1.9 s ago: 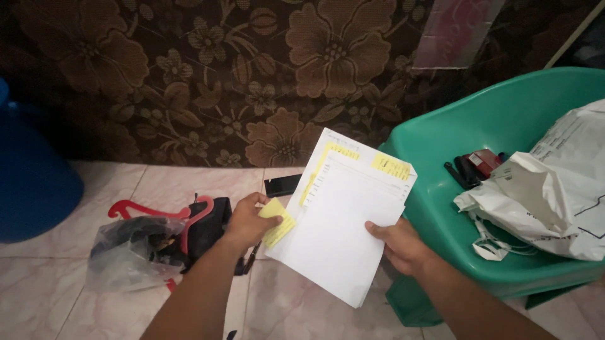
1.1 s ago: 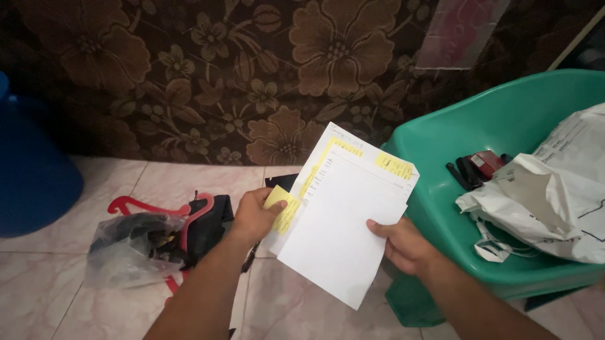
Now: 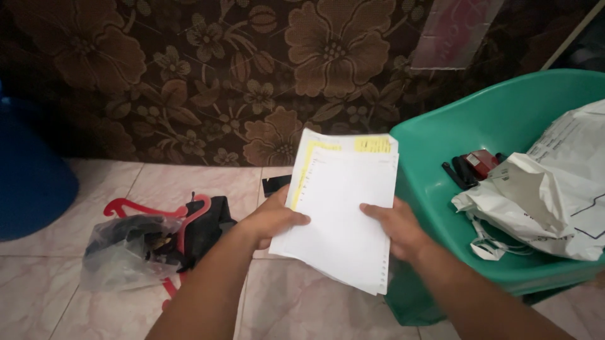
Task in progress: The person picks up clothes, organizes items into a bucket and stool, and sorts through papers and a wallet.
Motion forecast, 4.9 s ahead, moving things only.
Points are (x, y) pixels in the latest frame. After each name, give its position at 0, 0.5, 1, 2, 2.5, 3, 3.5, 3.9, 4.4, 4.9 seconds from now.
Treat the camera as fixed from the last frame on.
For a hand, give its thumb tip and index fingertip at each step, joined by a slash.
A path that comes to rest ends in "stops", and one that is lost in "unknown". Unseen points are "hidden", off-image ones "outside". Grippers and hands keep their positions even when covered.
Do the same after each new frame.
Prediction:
stack of white papers: (338, 210) (341, 200) (331, 225) (338, 190) (338, 180) (330, 167) (347, 155) (351, 187) (356, 173) (368, 130)
left hand: (310, 220)/(310, 192) (305, 203)/(307, 187) (293, 203)/(295, 203) (312, 174)/(319, 167) (302, 159)/(311, 151) (328, 161)/(331, 159) (338, 156)/(312, 135) (331, 176)/(341, 175) (347, 158)/(330, 161) (330, 135)/(334, 143)
right hand: (362, 207)/(360, 196) (372, 203)/(365, 191) (369, 219)/(359, 213) (373, 180)/(362, 173) (367, 178)/(374, 163) (348, 184)/(340, 190) (360, 173)/(358, 185) (367, 178)/(373, 175) (378, 151)/(373, 154) (399, 131)/(391, 135)

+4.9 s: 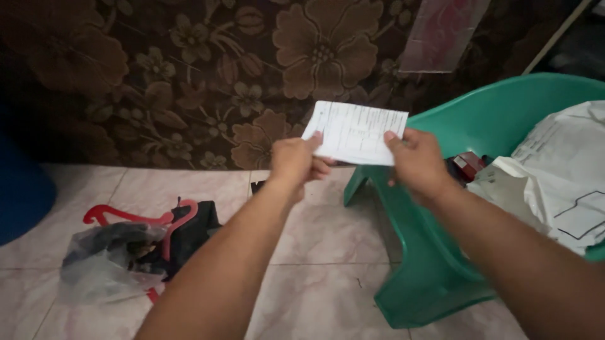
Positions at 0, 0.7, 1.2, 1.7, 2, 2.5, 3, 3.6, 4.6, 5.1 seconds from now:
stack of white papers: (356, 133) (452, 164) (451, 155) (436, 139) stops
pair of pens: (243, 248) (243, 248) (243, 248) (243, 248) (243, 248) (243, 248) (243, 248) (243, 248) (243, 248) (262, 242)
left hand: (318, 138)/(323, 147) (351, 167)/(345, 153) (384, 205)/(385, 187) (345, 197)/(352, 195) (278, 187)/(280, 180) (147, 235)/(149, 230) (132, 266)/(143, 255) (191, 266)/(204, 243) (252, 284)/(247, 267) (265, 272)/(265, 267)
right hand: (387, 134)/(380, 138) (469, 149)/(492, 116) (489, 172)/(475, 151) (535, 134)/(530, 119) (451, 129)/(447, 125) (419, 169)/(420, 167) (383, 178)/(384, 175) (381, 190)/(381, 189) (373, 185)/(376, 187) (374, 189)/(378, 188)

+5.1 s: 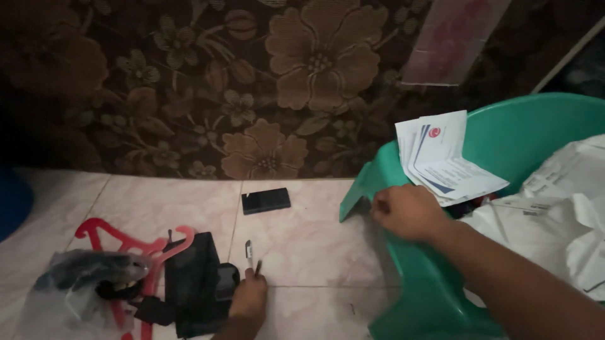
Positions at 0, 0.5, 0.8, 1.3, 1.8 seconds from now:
pair of pens: (253, 263) (256, 269) (254, 263) (281, 240) (368, 235)
left hand: (256, 291)/(257, 285) (261, 293)/(262, 277) (261, 284)/(252, 266) (289, 248)/(288, 250) (355, 192)/(372, 214)
right hand: (376, 213)/(379, 211) (380, 228)/(379, 223) (382, 229)/(379, 225) (372, 219)/(378, 217) (365, 187)/(354, 189)

